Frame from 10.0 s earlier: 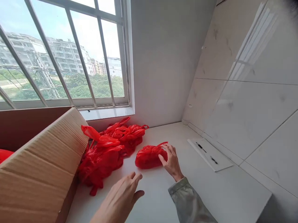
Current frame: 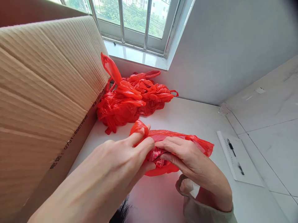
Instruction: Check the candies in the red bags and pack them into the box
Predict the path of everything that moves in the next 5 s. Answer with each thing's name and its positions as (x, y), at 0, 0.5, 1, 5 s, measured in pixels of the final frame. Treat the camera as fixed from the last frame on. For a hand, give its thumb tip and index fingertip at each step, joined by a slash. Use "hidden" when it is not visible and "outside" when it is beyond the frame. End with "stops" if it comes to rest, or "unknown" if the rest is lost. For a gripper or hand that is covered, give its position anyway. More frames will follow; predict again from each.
red plastic bag of candies: (168, 152) (166, 155) (162, 150) (169, 156)
red wrapped candies: (157, 157) (158, 157) (158, 147) (164, 149)
right hand: (160, 153)/(152, 154) (166, 152)/(157, 156) (161, 151)/(160, 132) (246, 150)/(235, 143)

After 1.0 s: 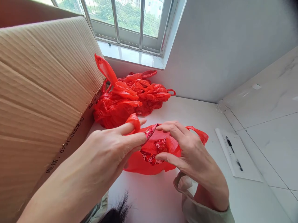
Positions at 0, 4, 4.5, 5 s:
red plastic bag of candies: (158, 151) (166, 157) (162, 156) (181, 152)
red wrapped candies: (155, 147) (160, 149) (159, 150) (170, 161)
right hand: (158, 151)/(156, 133) (240, 147)/(230, 140) (250, 148)/(246, 137) (274, 133)/(278, 128)

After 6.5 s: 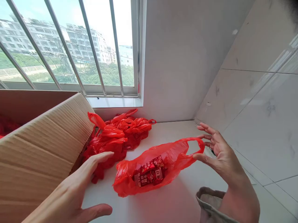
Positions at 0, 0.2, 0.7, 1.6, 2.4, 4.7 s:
red plastic bag of candies: (153, 167) (156, 167) (155, 189) (151, 195) (151, 203) hidden
right hand: (193, 150)/(199, 126) (185, 161)/(181, 148) (191, 145)/(188, 151) (169, 163)/(165, 158) (150, 210)/(139, 160) unknown

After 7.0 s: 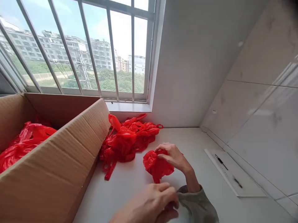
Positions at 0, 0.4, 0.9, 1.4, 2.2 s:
red plastic bag of candies: (157, 165) (162, 164) (150, 164) (143, 170) (157, 163)
left hand: (178, 212)/(181, 208) (153, 160)/(159, 156) (131, 164)/(128, 166) (138, 161)/(145, 150) (150, 167)/(146, 148)
right hand: (160, 154)/(156, 156) (163, 151)/(157, 148) (180, 152)/(175, 153) (148, 155)/(146, 145) (174, 151)/(173, 151)

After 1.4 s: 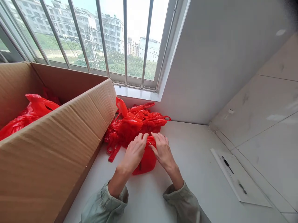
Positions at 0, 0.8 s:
red plastic bag of candies: (145, 158) (161, 154)
left hand: (141, 149)/(149, 139) (155, 158)/(152, 138)
right hand: (152, 144)/(150, 134) (181, 145)/(179, 145)

